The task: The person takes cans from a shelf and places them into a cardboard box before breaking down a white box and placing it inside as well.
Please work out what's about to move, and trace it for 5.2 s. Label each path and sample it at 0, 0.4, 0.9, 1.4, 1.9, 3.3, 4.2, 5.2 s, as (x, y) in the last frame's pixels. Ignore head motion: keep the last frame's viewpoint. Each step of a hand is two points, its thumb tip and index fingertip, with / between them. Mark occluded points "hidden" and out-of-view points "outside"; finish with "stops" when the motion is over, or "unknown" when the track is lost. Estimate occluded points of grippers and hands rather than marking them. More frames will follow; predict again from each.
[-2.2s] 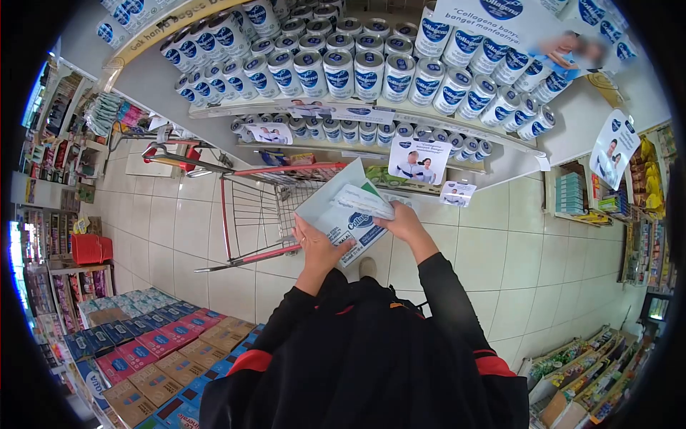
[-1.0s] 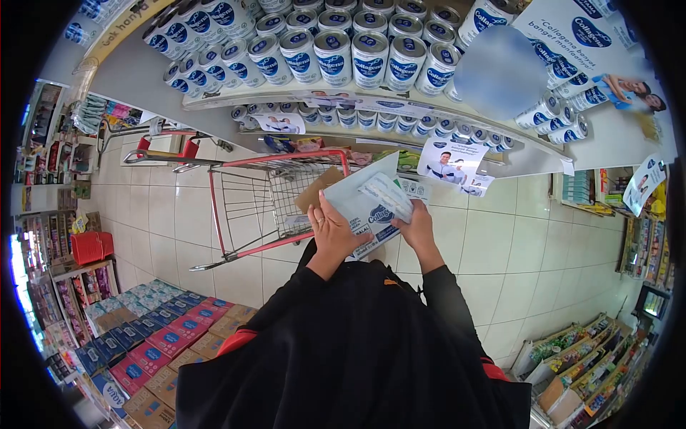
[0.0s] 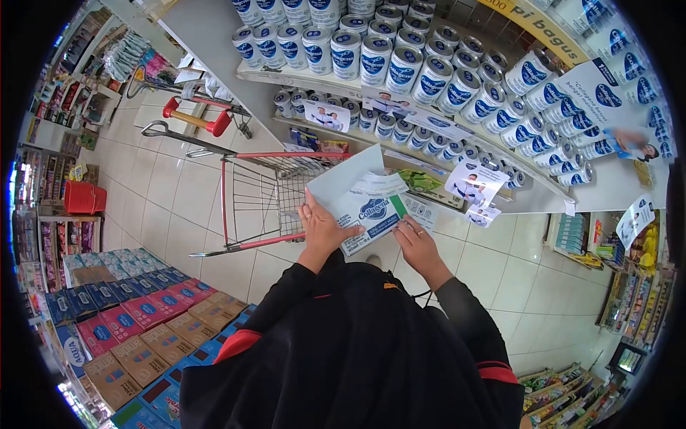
white Collagena carton with open flaps: (357, 201) (360, 200) (339, 186) (350, 190) (337, 168) (227, 193) (164, 250) (179, 227)
long strip of packing tape with torn paper: (379, 184) (381, 185) (361, 172) (360, 199) (376, 235) (376, 177) (191, 43) hidden
left hand: (361, 230)/(305, 190) (364, 229)/(308, 189) (321, 188)/(302, 184) (325, 170)/(316, 175) (302, 151)/(298, 158) (175, 195)/(182, 194) (139, 294)/(141, 284) (149, 281)/(155, 270)
right hand: (401, 237)/(397, 228) (395, 242)/(398, 230) (361, 185)/(372, 151) (365, 217)/(370, 220) (404, 273)/(414, 277) (389, 180)/(385, 174) (205, 33)/(217, 34) (192, 192)/(188, 151)

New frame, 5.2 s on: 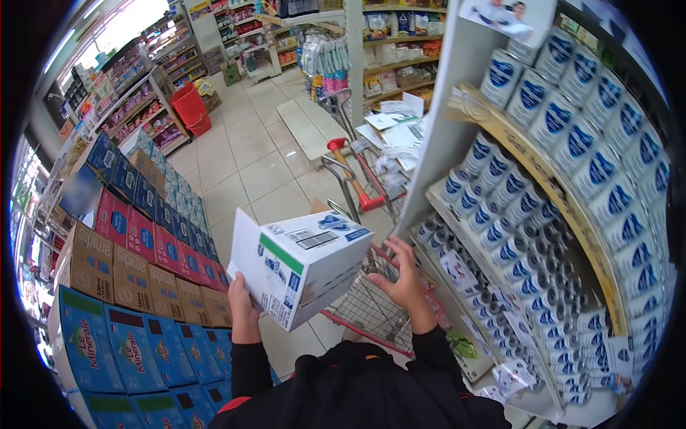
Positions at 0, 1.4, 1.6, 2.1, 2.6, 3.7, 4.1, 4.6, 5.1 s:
white Collagena carton with open flaps: (300, 263) (454, 341) (460, 343) (457, 336) (461, 342) (462, 338) (457, 330) (460, 330) (463, 332)
left hand: (235, 272)/(244, 267) (433, 373)/(447, 335) (440, 373)/(455, 336) (429, 365)/(444, 324) (432, 370)/(452, 332) (434, 369)/(453, 333) (424, 362)/(442, 323) (427, 361)/(445, 325) (428, 362)/(448, 327)
right hand: (371, 276)/(389, 243) (453, 366)/(466, 361) (456, 369)/(472, 365) (447, 381)/(452, 378) (438, 382)/(450, 378) (442, 373)/(440, 370) (446, 365)/(438, 365) (434, 359)/(434, 359) (436, 362)/(433, 362)

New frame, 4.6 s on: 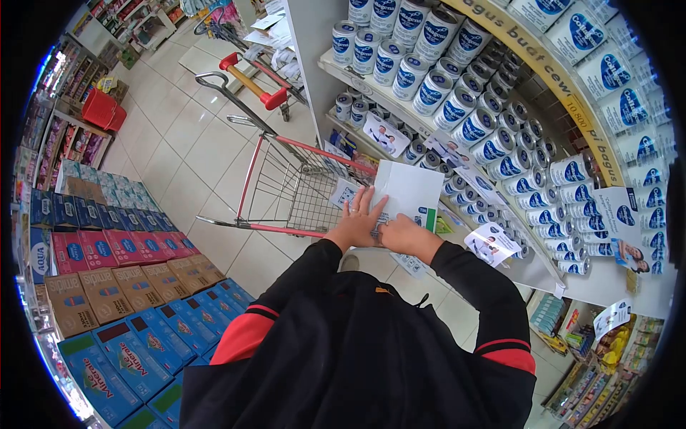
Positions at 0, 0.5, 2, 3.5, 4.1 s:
white Collagena carton with open flaps: (406, 199) (409, 201) (398, 201) (370, 199) (342, 195)
crumpled piece of packing tape: hidden hidden (396, 254) (400, 245) (383, 231)
left hand: (381, 246)/(386, 197) (382, 246)/(390, 199) (386, 257)/(392, 230) (333, 226)/(334, 223) (293, 214)/(285, 209)
right hand: (388, 241)/(389, 241) (390, 244)/(387, 245) (400, 248)/(403, 247) (405, 248)/(421, 240) (390, 218)/(384, 220)

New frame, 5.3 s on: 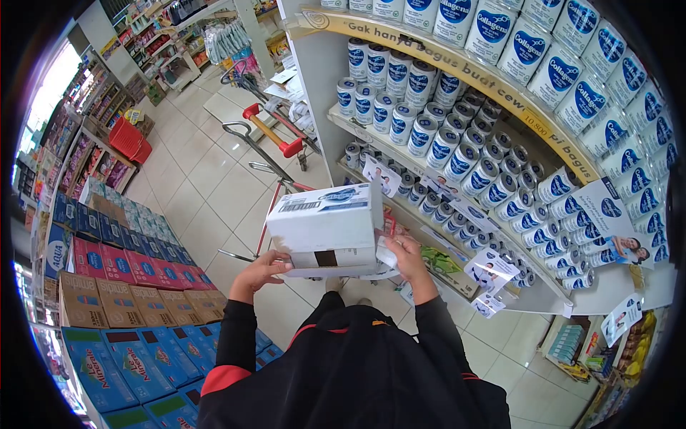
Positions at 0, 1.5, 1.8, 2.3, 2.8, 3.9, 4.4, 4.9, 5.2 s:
white Collagena carton with open flaps: (326, 228) (306, 244) (306, 245) (293, 231) (244, 198) (283, 61) (291, 75) stops
crumpled piece of packing tape: (385, 252) (360, 248) (332, 243) hidden hidden hidden hidden hidden hidden
left hand: (289, 266)/(288, 258) (274, 270)/(238, 254) (290, 280)/(263, 250) (273, 287)/(254, 250) (209, 243)/(216, 231) (183, 270)/(189, 270) (185, 231)/(184, 229) (254, 181)/(256, 169) (391, 282)/(399, 277)
right hand: (388, 239)/(381, 242) (362, 236)/(365, 244) (321, 253)/(349, 228) (344, 248)/(345, 228) (315, 199)/(315, 180) (315, 84)/(326, 85) (297, 119)/(314, 112) (382, 311)/(385, 312) (396, 363)/(394, 365)

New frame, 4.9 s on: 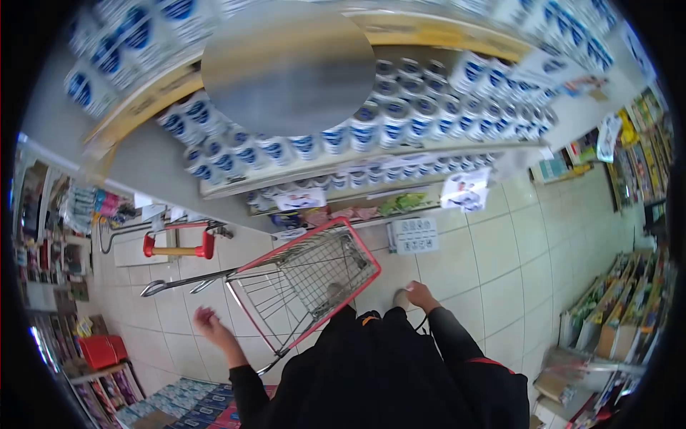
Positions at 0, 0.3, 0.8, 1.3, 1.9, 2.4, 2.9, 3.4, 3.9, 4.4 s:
white Collagena carton with handling symbols: (415, 235) (415, 235) (415, 235) (414, 243) (414, 251) (440, 263) (428, 268) (364, 268) (371, 260) (353, 259)
left hand: (212, 316)/(202, 306) (395, 273)/(396, 263) (395, 239)/(393, 240) (394, 230)/(398, 234) (394, 244)/(391, 244) (409, 254)/(402, 255) (389, 277)/(381, 281) (354, 290)/(332, 274) (362, 267)/(340, 250) (346, 268)/(332, 252)
right hand: (406, 292)/(408, 288) (453, 308)/(453, 310) (442, 249)/(443, 248) (423, 258)/(432, 255) (425, 257)/(425, 258) (447, 251)/(443, 252) (453, 266)/(447, 263) (397, 244)/(383, 248) (392, 247)/(373, 246) (372, 244)/(378, 224)

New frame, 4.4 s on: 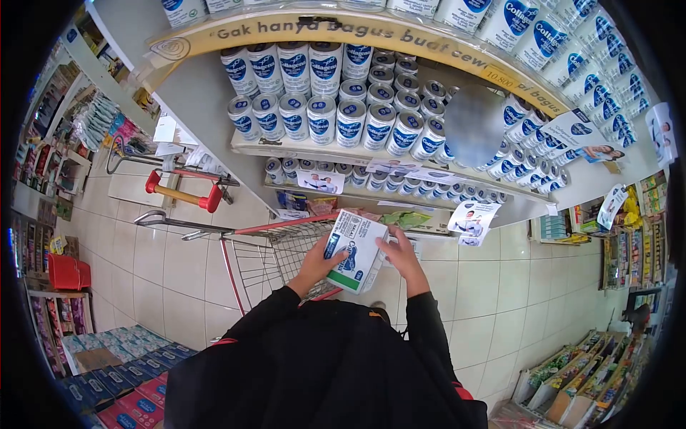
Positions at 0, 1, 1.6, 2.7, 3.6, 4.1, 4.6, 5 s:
left hand: (348, 257)/(338, 239) (380, 271)/(364, 227) (371, 237)/(362, 211) (383, 243)/(368, 213) (380, 248)/(371, 218) (375, 245)/(360, 213) (380, 242)/(367, 216) (387, 245)/(372, 219)
right hand: (378, 241)/(387, 226) (394, 251)/(398, 230) (386, 260)/(373, 249) (381, 257)/(382, 253) (393, 262)/(384, 251) (370, 259)/(374, 255) (376, 257)/(379, 253) (379, 260)/(384, 254)

